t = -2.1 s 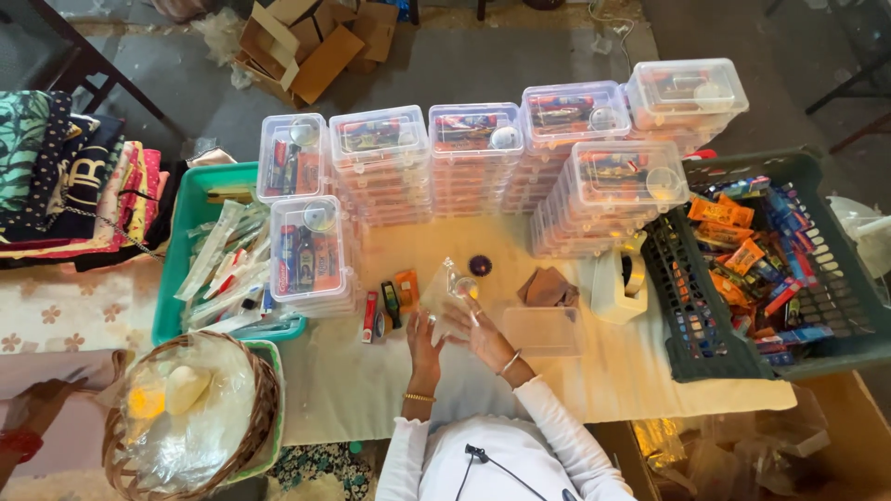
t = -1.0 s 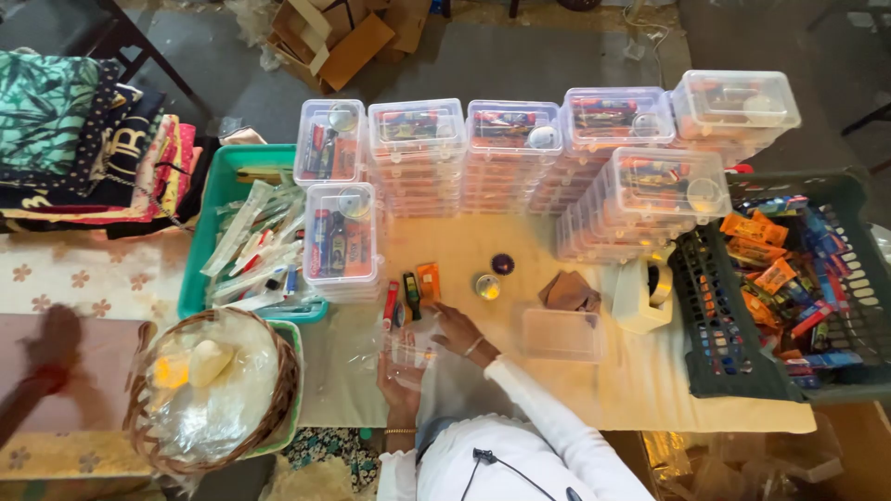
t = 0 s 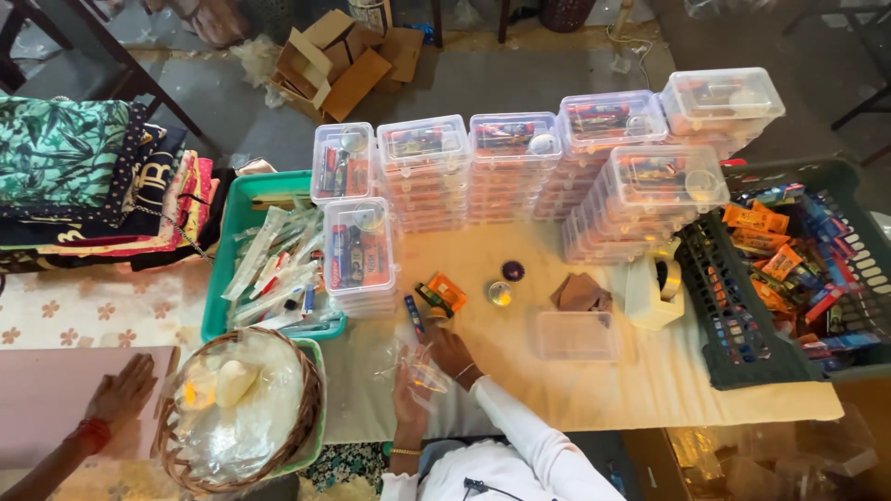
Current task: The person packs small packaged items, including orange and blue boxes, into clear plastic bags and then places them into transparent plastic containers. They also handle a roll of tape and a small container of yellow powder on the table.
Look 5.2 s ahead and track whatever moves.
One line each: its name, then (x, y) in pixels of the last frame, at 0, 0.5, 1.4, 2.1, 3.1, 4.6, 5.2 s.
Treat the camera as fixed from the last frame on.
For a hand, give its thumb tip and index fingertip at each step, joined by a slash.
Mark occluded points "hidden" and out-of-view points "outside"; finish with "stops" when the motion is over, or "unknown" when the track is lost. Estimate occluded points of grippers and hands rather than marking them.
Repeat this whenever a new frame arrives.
clear plastic bag: (411, 367) (427, 351) (469, 319) (485, 317) (494, 324) (508, 343) (500, 342)
red and blue toothpaste box: (415, 316) (443, 333) (542, 318) (530, 324) (527, 325) (508, 327) (501, 330)
left hand: (400, 366)/(405, 346) (418, 353)/(424, 335) (443, 314)/(460, 302) (460, 312)/(478, 298) (474, 340)/(490, 324) (504, 353)/(495, 327) (489, 333)/(486, 326)
right hand: (426, 347)/(425, 322) (452, 349)/(452, 343) (554, 338)/(562, 319) (548, 340)/(554, 329) (538, 332)/(540, 317) (537, 328)/(531, 326) (536, 327)/(524, 327)

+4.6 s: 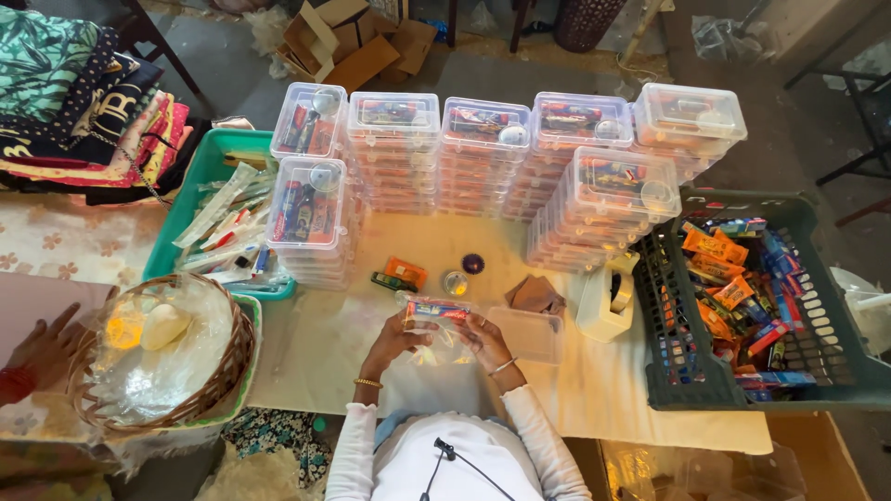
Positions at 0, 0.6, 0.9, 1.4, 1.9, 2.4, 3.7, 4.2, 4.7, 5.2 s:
clear plastic bag: (439, 328) (432, 327) (433, 330) (423, 337) (412, 339) (419, 335) (428, 304) (430, 306) (433, 308) (443, 310)
red and blue toothpaste box: (437, 310) (431, 313) (427, 312) (413, 321) (407, 327) (414, 325) (416, 290) (419, 290) (423, 293) (431, 294)
black and green box: (393, 283) (393, 283) (393, 283) (393, 283) (393, 283) (410, 281) (491, 274) (480, 294) (466, 306) (450, 302)
left hand: (429, 335)/(426, 310) (421, 315)/(420, 309) (420, 319)/(420, 319) (408, 330)/(408, 328) (411, 333)/(410, 329) (414, 333)/(412, 336) (405, 301)/(406, 296) (408, 301)/(409, 296) (413, 303)/(413, 299) (423, 309)/(422, 304)
right hand: (472, 319)/(467, 317) (470, 317)/(460, 317) (463, 321)/(458, 316) (451, 316)/(448, 310) (415, 307)/(404, 299) (427, 289)/(421, 278) (497, 283)/(502, 274) (503, 283)/(504, 277) (489, 288)/(494, 282) (476, 297)/(476, 294)

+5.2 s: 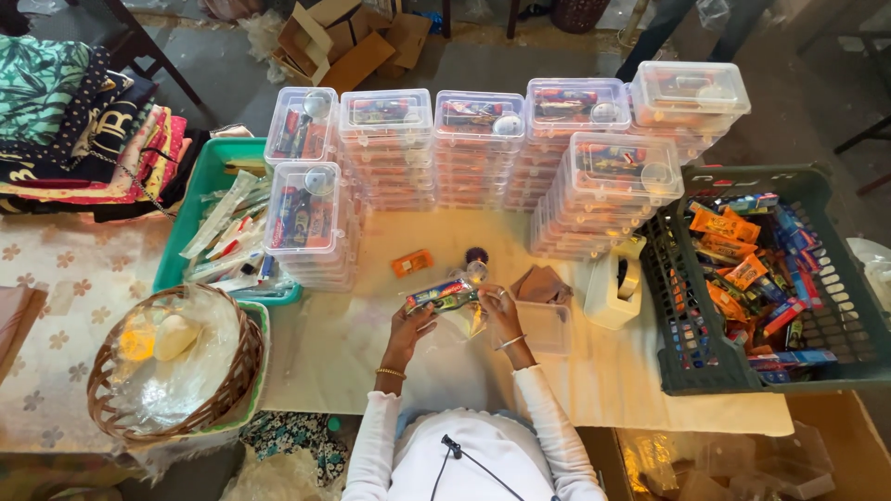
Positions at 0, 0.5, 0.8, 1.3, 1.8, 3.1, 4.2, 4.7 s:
clear plastic bag: (448, 306) (445, 303) (429, 318) (423, 324) (432, 322) (447, 305) stops
red and blue toothpaste box: (436, 291) (433, 288) (419, 305) (420, 316) (426, 311) (430, 295) (440, 294) (442, 292)
black and green box: (452, 299) (441, 299) (424, 314) (422, 326) (429, 321) (437, 303) (446, 303) (446, 302)
orange packet: (412, 262) (412, 262) (412, 262) (419, 258) (478, 250) (489, 290) (467, 314) (457, 318)
left hand: (428, 306)/(427, 301) (429, 309)/(424, 301) (420, 320)/(416, 314) (430, 330)/(425, 320) (428, 328)/(423, 319) (431, 313)/(432, 308) (438, 316)/(438, 309) (440, 317)/(439, 307)
right hand: (480, 291)/(481, 288) (477, 288)/(474, 285) (450, 265)/(452, 258) (414, 284)/(411, 260) (481, 247)/(478, 252) (506, 268)/(507, 264) (484, 293)/(482, 292) (474, 296)/(476, 304)

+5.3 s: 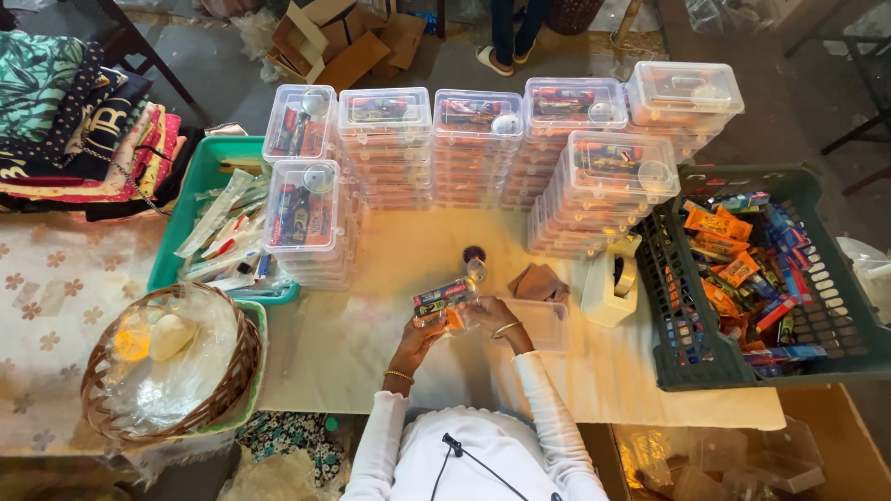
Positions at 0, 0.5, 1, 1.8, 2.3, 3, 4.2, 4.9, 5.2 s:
red and blue toothpaste box: (443, 291) (450, 294) (475, 298) (477, 303) (472, 304) (471, 305) (466, 310) stops
orange packet: (451, 319) (444, 321) (443, 319) (437, 316) (438, 314) stops
left hand: (440, 320)/(438, 309) (428, 319)/(431, 317) (424, 313)/(443, 314) (432, 313)/(435, 307) (428, 308)/(432, 303) (425, 307)/(427, 301) (419, 305)/(420, 304) stops
right hand: (464, 309)/(463, 313) (479, 313)/(492, 268) (465, 317)/(470, 303) (474, 303)/(474, 298) (470, 314)/(472, 284) (479, 302)/(478, 298) (470, 304)/(473, 302) stops

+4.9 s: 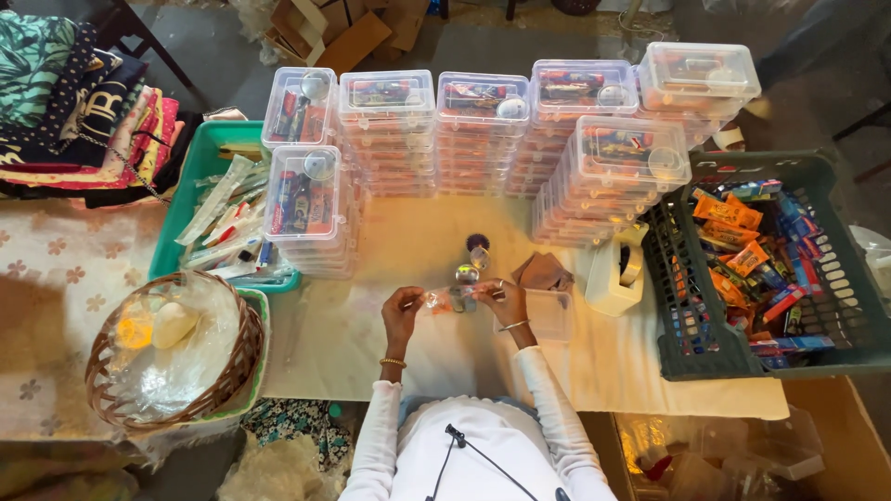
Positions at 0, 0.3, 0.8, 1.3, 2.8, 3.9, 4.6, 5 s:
clear plastic bag: (451, 298) (450, 296) (446, 295) (418, 301) stops
red and blue toothpaste box: (471, 296) (467, 298) (463, 297) (441, 303) (432, 294) stops
black and green box: (457, 299) (453, 298) (450, 296) (424, 302) stops
orange packet: (437, 301) (435, 298) (432, 297) (409, 302) stops
clear lidded plastic container: (536, 315) (536, 315) (536, 315) (536, 315) (484, 310) (492, 304) (470, 301) (447, 307)
left hand: (424, 296)/(421, 291) (418, 294)/(418, 289) (424, 299)/(420, 295) (413, 334)/(418, 331) (465, 330)/(455, 298) (473, 315)/(448, 279) (436, 299)/(455, 302) (446, 318)/(425, 283)
right hand: (474, 293)/(477, 285) (472, 300)/(475, 290) (471, 306)/(474, 292) (461, 324)/(460, 320) (498, 353)/(500, 298) (511, 330)/(516, 299) (475, 334)/(480, 301) (468, 334)/(465, 324)

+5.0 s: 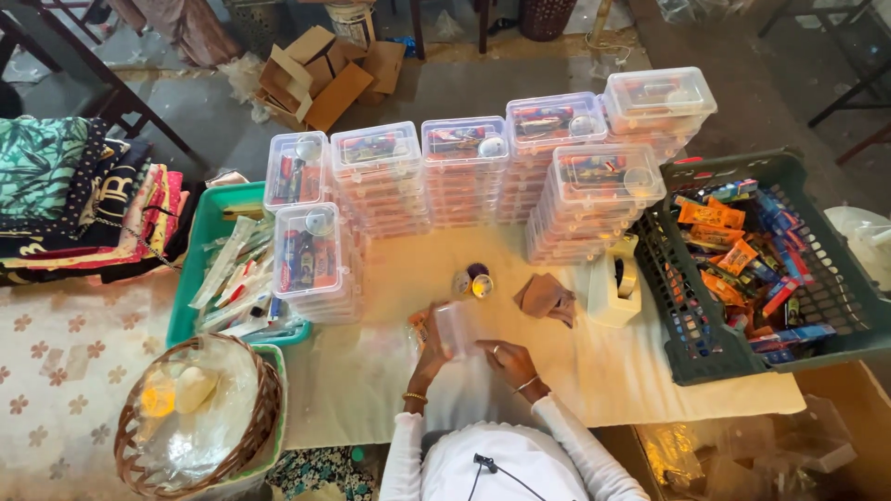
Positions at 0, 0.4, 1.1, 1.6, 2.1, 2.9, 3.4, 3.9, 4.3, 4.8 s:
clear plastic bag: (420, 327) (420, 327) (420, 327) (420, 327) (420, 327) (435, 322) (514, 310) (524, 298) (504, 288) (467, 283)
red and blue toothpaste box: (442, 319) (442, 319) (442, 319) (442, 319) (442, 319) (451, 314) (528, 302) (542, 291) (516, 278) (481, 271)
black and green box: (435, 326) (435, 326) (435, 326) (435, 326) (435, 326) (439, 319) (516, 309) (530, 298) (504, 288) (468, 281)
orange packet: (418, 324) (418, 324) (418, 324) (418, 324) (418, 324) (429, 331) (505, 321) (516, 309) (494, 300) (460, 295)
clear lidded plastic container: (458, 330) (469, 335) (438, 340) (427, 329) (422, 314) (421, 322) (428, 330) (452, 322) (450, 318) (460, 317)
left hand: (458, 340)/(433, 309) (458, 331)/(451, 314) (397, 331)/(445, 306) (390, 326)/(427, 301) (394, 325)/(397, 301) (390, 326)/(398, 310) (399, 339)/(399, 332) (426, 357)/(414, 324) (441, 346)/(430, 336) (436, 339)/(434, 332)
right hand: (481, 354)/(477, 345) (467, 368)/(474, 328) (499, 327)/(507, 307) (512, 332)/(506, 337) (453, 355)/(448, 364) (467, 339)/(466, 340) (538, 330)/(540, 331) (552, 323)/(556, 323) (531, 311)/(536, 310) (501, 302)/(502, 303)

